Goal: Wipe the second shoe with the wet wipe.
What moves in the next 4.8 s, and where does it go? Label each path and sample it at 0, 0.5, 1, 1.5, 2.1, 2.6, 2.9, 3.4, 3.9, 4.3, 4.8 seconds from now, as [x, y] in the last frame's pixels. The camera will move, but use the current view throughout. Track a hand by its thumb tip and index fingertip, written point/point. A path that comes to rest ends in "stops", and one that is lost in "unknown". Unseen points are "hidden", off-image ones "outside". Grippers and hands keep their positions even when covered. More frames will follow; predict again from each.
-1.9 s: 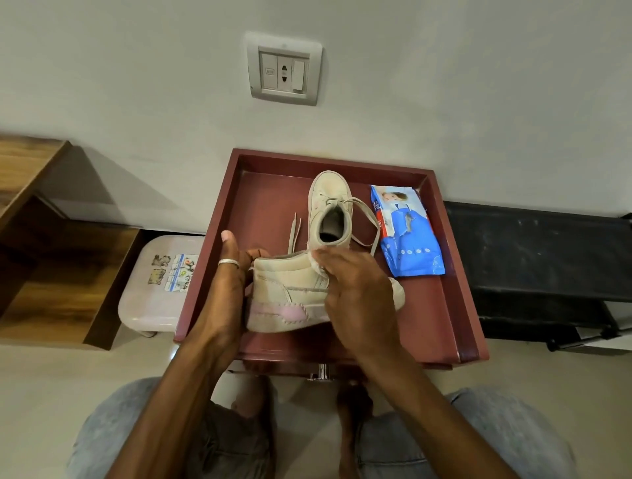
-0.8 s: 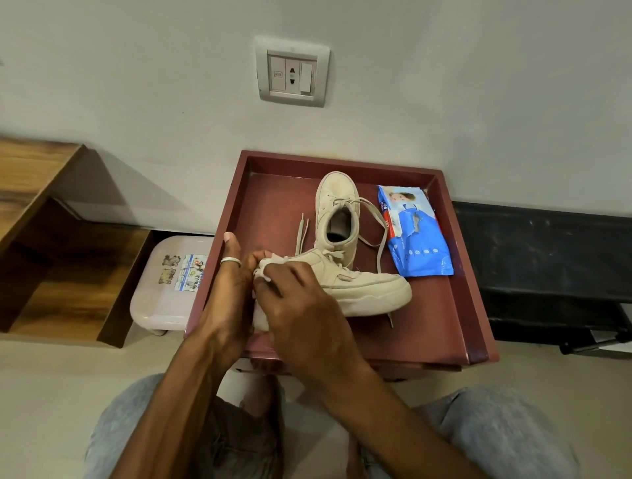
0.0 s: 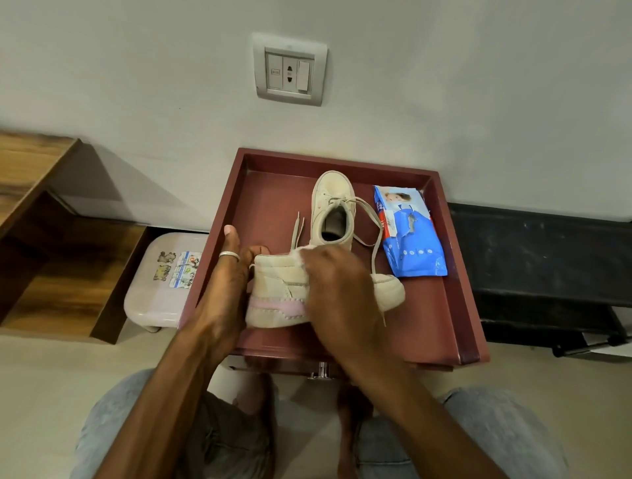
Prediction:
cream sneaker with pink heel trim: [316, 289] [317, 292] [320, 287] [319, 288] [319, 291] [328, 299] [326, 304] [322, 311] stops
white wet wipe: [301, 257] [291, 261] [345, 280] [374, 285] [346, 289] [364, 297] [382, 301] [373, 300] [357, 307] [360, 310] [394, 303]
left hand: [234, 225]/[271, 265] [270, 244]/[283, 263] [273, 240]/[289, 255] [271, 242]/[285, 258] [277, 246]/[289, 260] [309, 313]/[284, 278] [301, 328]/[295, 269] [284, 339]/[295, 272] [282, 335]/[294, 272] [284, 336]/[296, 273] [288, 335]/[296, 271]
right hand: [317, 276]/[303, 254] [313, 278]/[298, 262] [362, 283]/[343, 282] [389, 285]/[376, 282] [352, 292]/[336, 288] [363, 301]/[373, 312] [386, 305]/[382, 293] [381, 298]/[370, 292] [368, 303]/[356, 300] [369, 309]/[355, 307] [399, 301]/[390, 301]

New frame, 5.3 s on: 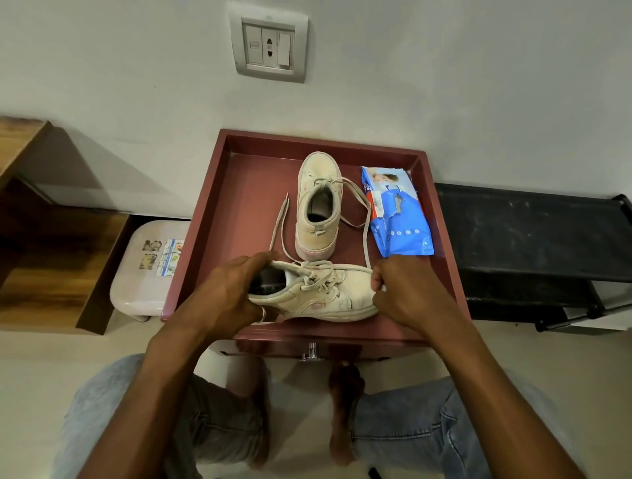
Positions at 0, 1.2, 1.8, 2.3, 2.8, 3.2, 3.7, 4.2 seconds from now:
cream sneaker with pink heel trim: [311, 291] [306, 263] [313, 256] [314, 263] [307, 263] stops
white wet wipe: [380, 287] [317, 268] [255, 275] [276, 267] [299, 253] [333, 255] [361, 251] [357, 258]
left hand: [278, 318]/[284, 254] [279, 231]/[273, 217] [249, 214]/[292, 240] [272, 209]/[281, 231] [274, 216]/[272, 233] [271, 218]/[269, 237] stops
right hand: [381, 291]/[376, 288] [326, 272]/[316, 260] [272, 271]/[259, 254] [295, 275]/[279, 265] [306, 276]/[293, 261] [338, 266]/[328, 252] [371, 264]/[357, 254] [372, 276]/[354, 261]

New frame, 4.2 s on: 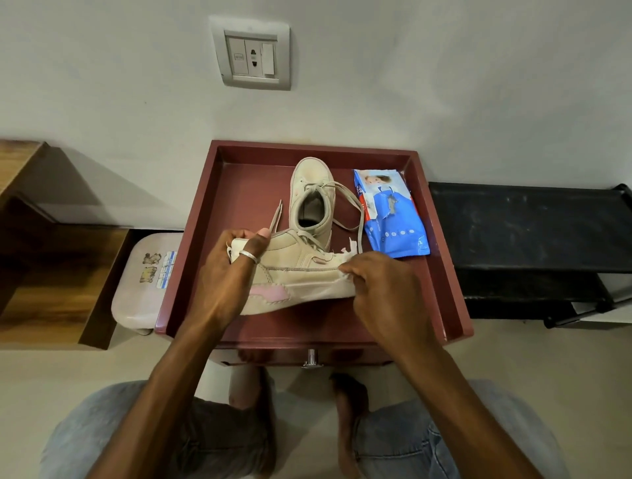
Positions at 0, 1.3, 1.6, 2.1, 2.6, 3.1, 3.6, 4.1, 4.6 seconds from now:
white wet wipe: [349, 261] [238, 274] [263, 274] [238, 273] [292, 268] [354, 254] [350, 255] [356, 253] [356, 255]
left hand: [260, 229]/[259, 244] [233, 219]/[255, 234] [241, 224]/[257, 233] [245, 227]/[259, 241] [232, 221]/[263, 238] [227, 224]/[263, 241] [229, 220]/[257, 243] [235, 214]/[255, 244] [236, 214]/[251, 245]
right hand: [364, 278]/[345, 264] [247, 307]/[232, 286] [277, 295]/[265, 278] [218, 325]/[212, 307] [303, 283]/[290, 270] [360, 266]/[355, 257] [352, 263]/[346, 253] [362, 254]/[357, 247] [358, 255]/[353, 246]

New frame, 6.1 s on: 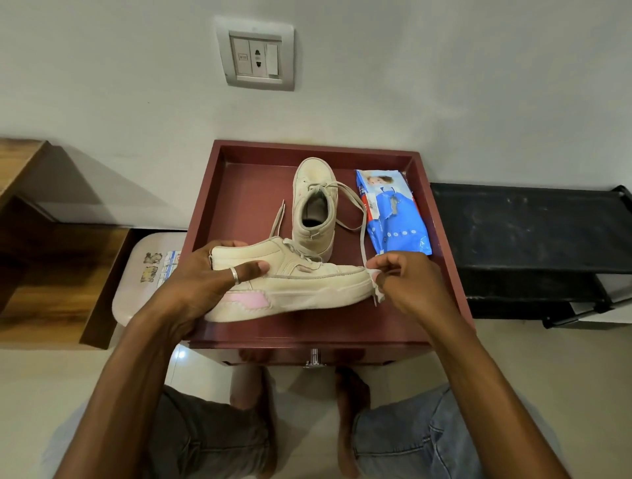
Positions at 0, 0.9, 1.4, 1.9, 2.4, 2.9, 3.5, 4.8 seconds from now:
cream sneaker with pink heel trim: [289, 281] [286, 268] [282, 256] [329, 251] [323, 288] [330, 291] [338, 290] [339, 289]
white wet wipe: [374, 278] [264, 273] hidden hidden hidden [284, 264] [268, 281] [300, 269]
left hand: [269, 268]/[253, 249] [263, 220]/[255, 249] [252, 196]/[271, 232] [279, 338]/[272, 245] [276, 331]/[266, 256] [289, 327]/[279, 239] [282, 317]/[276, 228] [288, 312]/[261, 213]
right hand: [377, 271]/[366, 265] [262, 290]/[254, 270] [250, 298]/[291, 222] [396, 239]/[380, 235] [387, 289]/[367, 269] [300, 269]/[288, 256] [277, 285]/[272, 281] [309, 287]/[301, 278]

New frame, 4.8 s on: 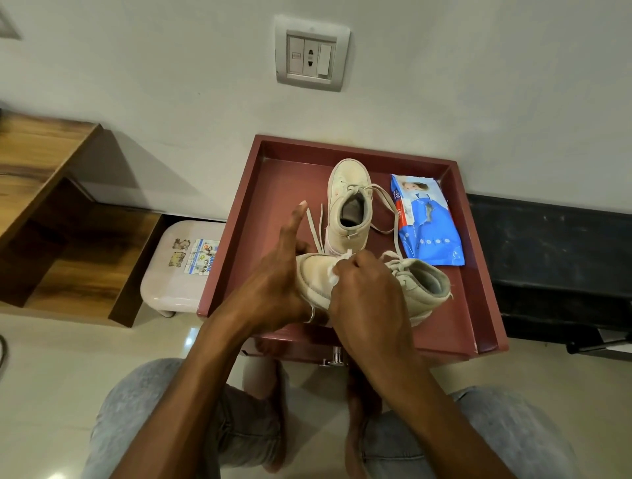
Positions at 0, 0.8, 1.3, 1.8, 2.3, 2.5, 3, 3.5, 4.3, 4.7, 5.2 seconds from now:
cream sneaker with pink heel trim: [375, 290] [378, 287] [360, 274] [359, 275] [357, 277] [359, 278] [359, 274] [358, 277] [356, 276] stops
white wet wipe: [339, 267] [302, 266] [363, 265] [371, 262] [350, 267] [371, 259] [386, 254] [371, 262] [339, 268] [363, 263] [411, 257]
left hand: [320, 308]/[305, 208] [322, 295]/[301, 203] [333, 301]/[297, 212] [332, 303]/[297, 210] [331, 306]/[296, 211] [331, 306]/[296, 212] [333, 303]/[312, 249] [334, 301]/[314, 261] [331, 304]/[314, 259] [332, 300]/[314, 268] [325, 299]/[313, 272]
right hand: [346, 285]/[338, 276] [310, 278]/[294, 264] [382, 278]/[369, 264] [380, 276]/[370, 263] [363, 281]/[352, 273] [384, 276]/[372, 265] [397, 262]/[389, 251] [383, 270]/[373, 261] [362, 286]/[347, 273] [376, 280]/[366, 262] [413, 262]/[416, 244]

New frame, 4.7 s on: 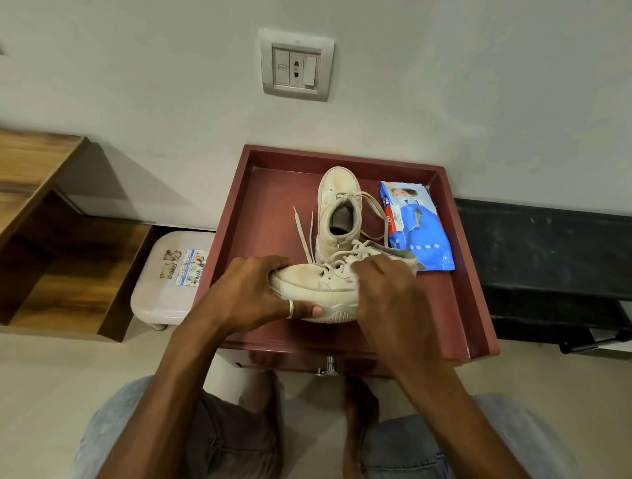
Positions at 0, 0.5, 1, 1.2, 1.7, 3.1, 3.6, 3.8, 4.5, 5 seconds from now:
cream sneaker with pink heel trim: [345, 284] [342, 286] [340, 293] [340, 293] [338, 295] [340, 297] [340, 297] [340, 298] [339, 298] [338, 283]
white wet wipe: [353, 272] [401, 264] [404, 273] [382, 276] [389, 285] [407, 282] [409, 284] [399, 259] [408, 279] [338, 284]
left hand: [322, 311]/[304, 278] [314, 310]/[303, 283] [303, 317]/[301, 292] [301, 318]/[301, 296] [301, 324]/[305, 299] [297, 326]/[300, 292] [297, 330]/[299, 290] [297, 329]/[299, 289] [297, 329]/[299, 288] [310, 304]/[294, 270]
right hand: [366, 289]/[355, 271] [403, 269]/[405, 251] [402, 274]/[402, 261] [385, 291]/[380, 269] [392, 295]/[394, 272] [412, 282]/[408, 293] [415, 282]/[413, 292] [407, 256]/[407, 248] [411, 284]/[406, 291] [344, 292]/[335, 278]

